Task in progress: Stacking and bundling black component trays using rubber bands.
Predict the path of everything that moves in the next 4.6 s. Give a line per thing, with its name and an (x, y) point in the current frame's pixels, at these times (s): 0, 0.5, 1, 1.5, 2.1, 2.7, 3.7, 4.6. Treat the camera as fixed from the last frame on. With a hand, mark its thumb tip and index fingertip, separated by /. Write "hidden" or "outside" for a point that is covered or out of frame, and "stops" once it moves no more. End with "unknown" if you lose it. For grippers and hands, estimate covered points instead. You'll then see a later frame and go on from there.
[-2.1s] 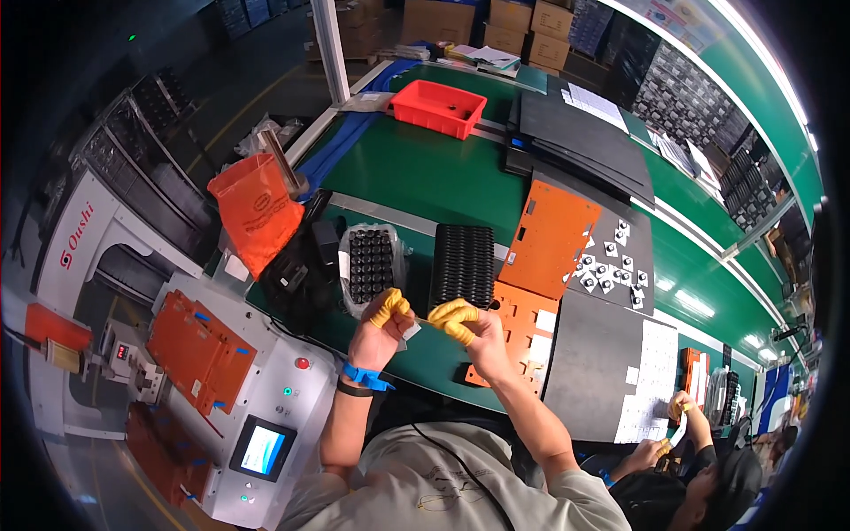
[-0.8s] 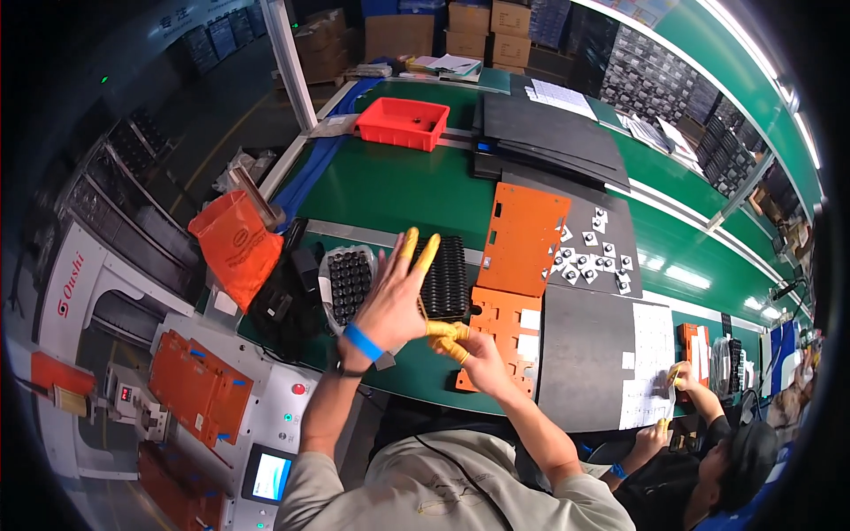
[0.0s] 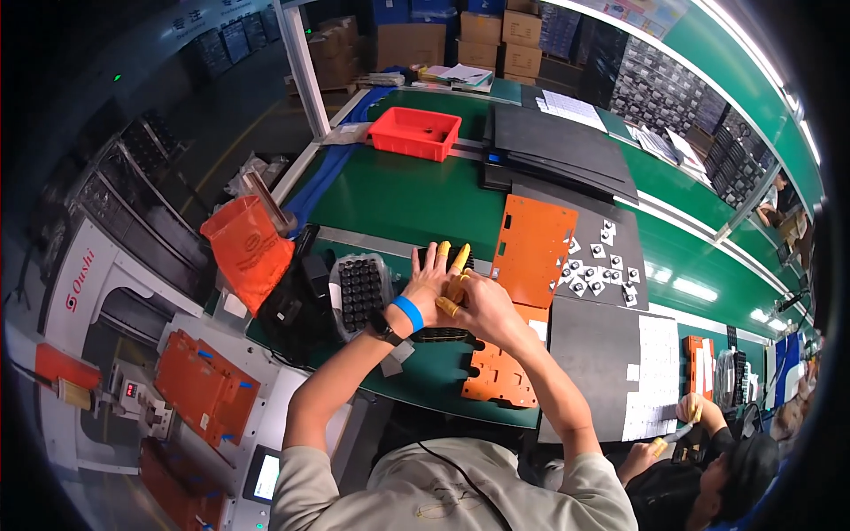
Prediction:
yellow rubber band: (452, 289) (457, 281) (472, 283) (462, 247) (433, 244) (437, 251) (472, 265) hidden
right hand: (440, 305)/(454, 299) (469, 258)/(459, 268) (488, 284)/(485, 289) (466, 238)/(464, 244) (438, 234)/(439, 229) (438, 242)/(440, 242) (479, 266)/(467, 265) (493, 327)/(472, 323)

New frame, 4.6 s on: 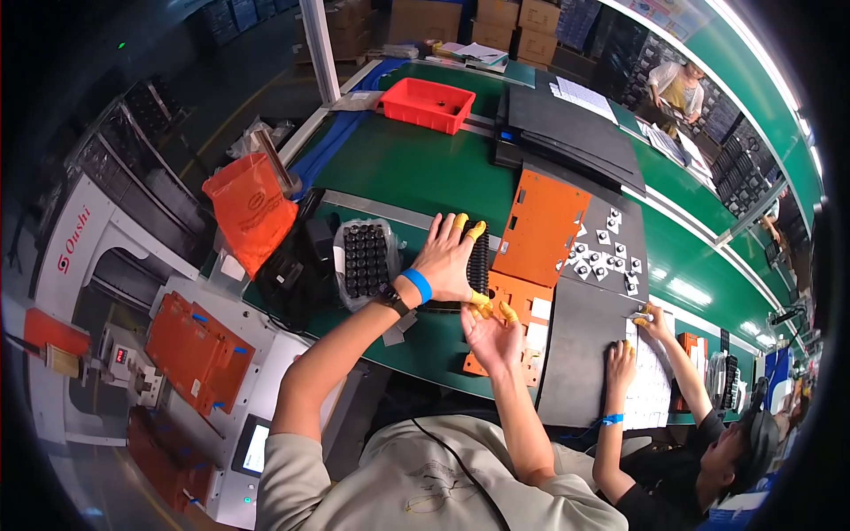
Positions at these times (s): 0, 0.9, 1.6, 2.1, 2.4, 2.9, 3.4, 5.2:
left hand: (484, 297)/(476, 220) (486, 291)/(471, 223) (488, 295)/(475, 220) (429, 249)/(430, 231) (422, 248)/(426, 232) (425, 225)/(426, 221) (430, 224)/(433, 214) (403, 293)/(422, 266)
right hand: (501, 301)/(480, 296) (446, 312)/(437, 304) (452, 340)/(439, 329) (501, 268)/(488, 251) (497, 261)/(482, 246) (483, 236)/(480, 226) (486, 237)/(482, 220) (468, 299)/(527, 248)

